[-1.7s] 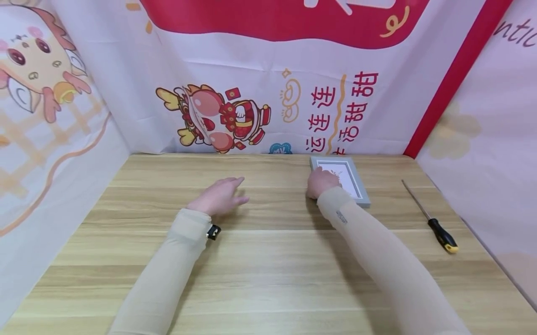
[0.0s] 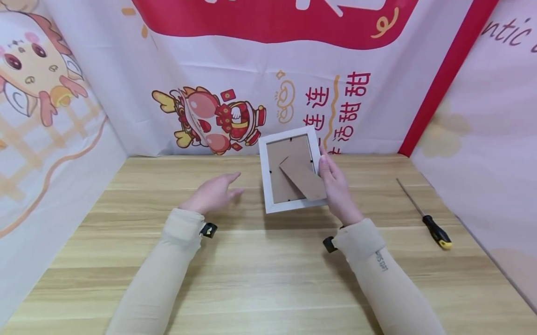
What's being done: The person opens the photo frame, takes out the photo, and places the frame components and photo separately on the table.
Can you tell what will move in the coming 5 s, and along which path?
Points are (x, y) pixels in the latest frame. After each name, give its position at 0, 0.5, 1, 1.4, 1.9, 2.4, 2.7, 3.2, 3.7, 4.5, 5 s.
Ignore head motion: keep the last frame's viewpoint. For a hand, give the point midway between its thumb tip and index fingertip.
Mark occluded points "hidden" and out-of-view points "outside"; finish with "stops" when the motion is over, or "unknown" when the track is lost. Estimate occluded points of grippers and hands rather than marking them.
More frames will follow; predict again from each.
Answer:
grey photo frame: (292, 170) (280, 183) (282, 193) (283, 198) (281, 203) (280, 205) (278, 205) (272, 208) (270, 210) (277, 209) (279, 208)
left hand: (239, 180) (230, 177) (231, 178) (232, 180) (235, 183) (238, 186) (240, 189) (245, 211) (246, 214) (252, 212) (254, 212)
right hand: (315, 151) (291, 167) (290, 177) (293, 182) (290, 192) (287, 202) (286, 204) (279, 206) (280, 210) (290, 212) (291, 212)

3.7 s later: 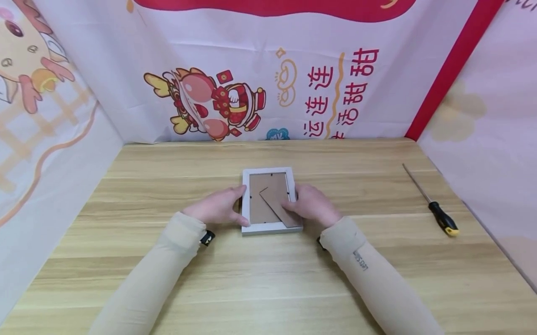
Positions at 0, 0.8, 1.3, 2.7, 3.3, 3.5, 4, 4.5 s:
black and yellow screwdriver: (431, 203) (431, 203) (431, 203) (431, 203) (430, 203) (430, 203) (427, 188) (359, 167)
right hand: (281, 200) (291, 202) (293, 202) (362, 171) (424, 198) (422, 205) (420, 193) (353, 170)

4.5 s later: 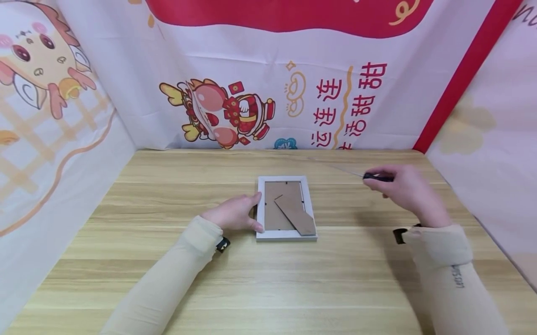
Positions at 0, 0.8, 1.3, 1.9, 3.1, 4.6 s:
black and yellow screwdriver: (366, 177) (326, 199) (324, 200) (320, 194) (285, 176) (260, 172)
right hand: (360, 179) (322, 202) (319, 203) (316, 197) (289, 178) (259, 170)

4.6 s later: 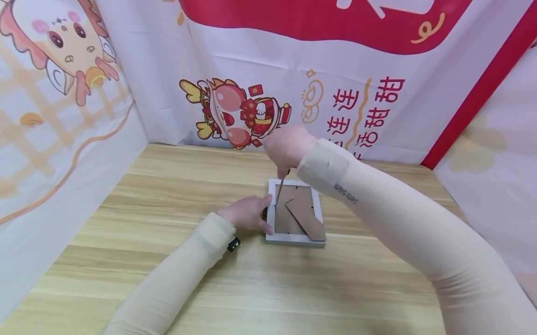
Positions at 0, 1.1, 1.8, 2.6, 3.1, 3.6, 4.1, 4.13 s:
black and yellow screwdriver: (284, 174) (277, 174) (305, 173) (279, 169) stops
right hand: (277, 173) (272, 171) (301, 164) (268, 156) stops

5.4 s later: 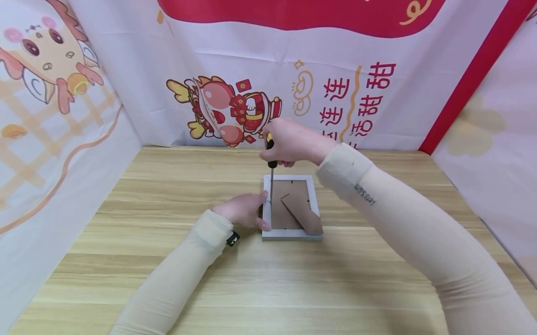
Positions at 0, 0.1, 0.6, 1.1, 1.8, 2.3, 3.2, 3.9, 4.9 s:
black and yellow screwdriver: (273, 167) (272, 167) (277, 167) (313, 177) (366, 164) (385, 178) (402, 185) (404, 195) (403, 195)
right hand: (259, 154) (259, 154) (266, 156) (315, 178) (363, 170) (383, 182) (403, 195) (405, 204) (387, 180)

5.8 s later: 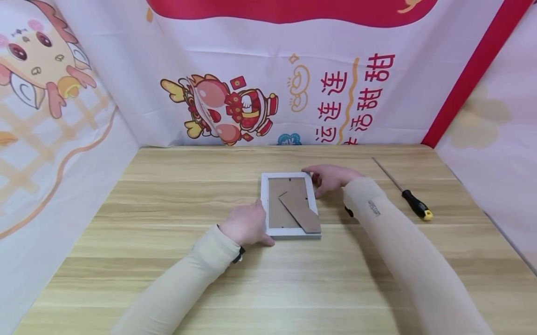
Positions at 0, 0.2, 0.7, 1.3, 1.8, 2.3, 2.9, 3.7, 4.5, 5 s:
grey photo frame: (289, 205) (288, 203) (291, 204) (306, 211) stops
black and yellow screwdriver: (404, 191) (404, 191) (404, 191) (404, 191) (404, 191) (404, 191) (404, 191) (403, 193) (376, 180) (345, 201)
left hand: (263, 221) (260, 230) (251, 210) (272, 193) (266, 189) (273, 197) (271, 215) stops
right hand: (303, 183) (303, 184) (323, 199) (339, 235) (340, 230) (372, 200) (398, 193) (404, 202) (377, 186) (342, 204)

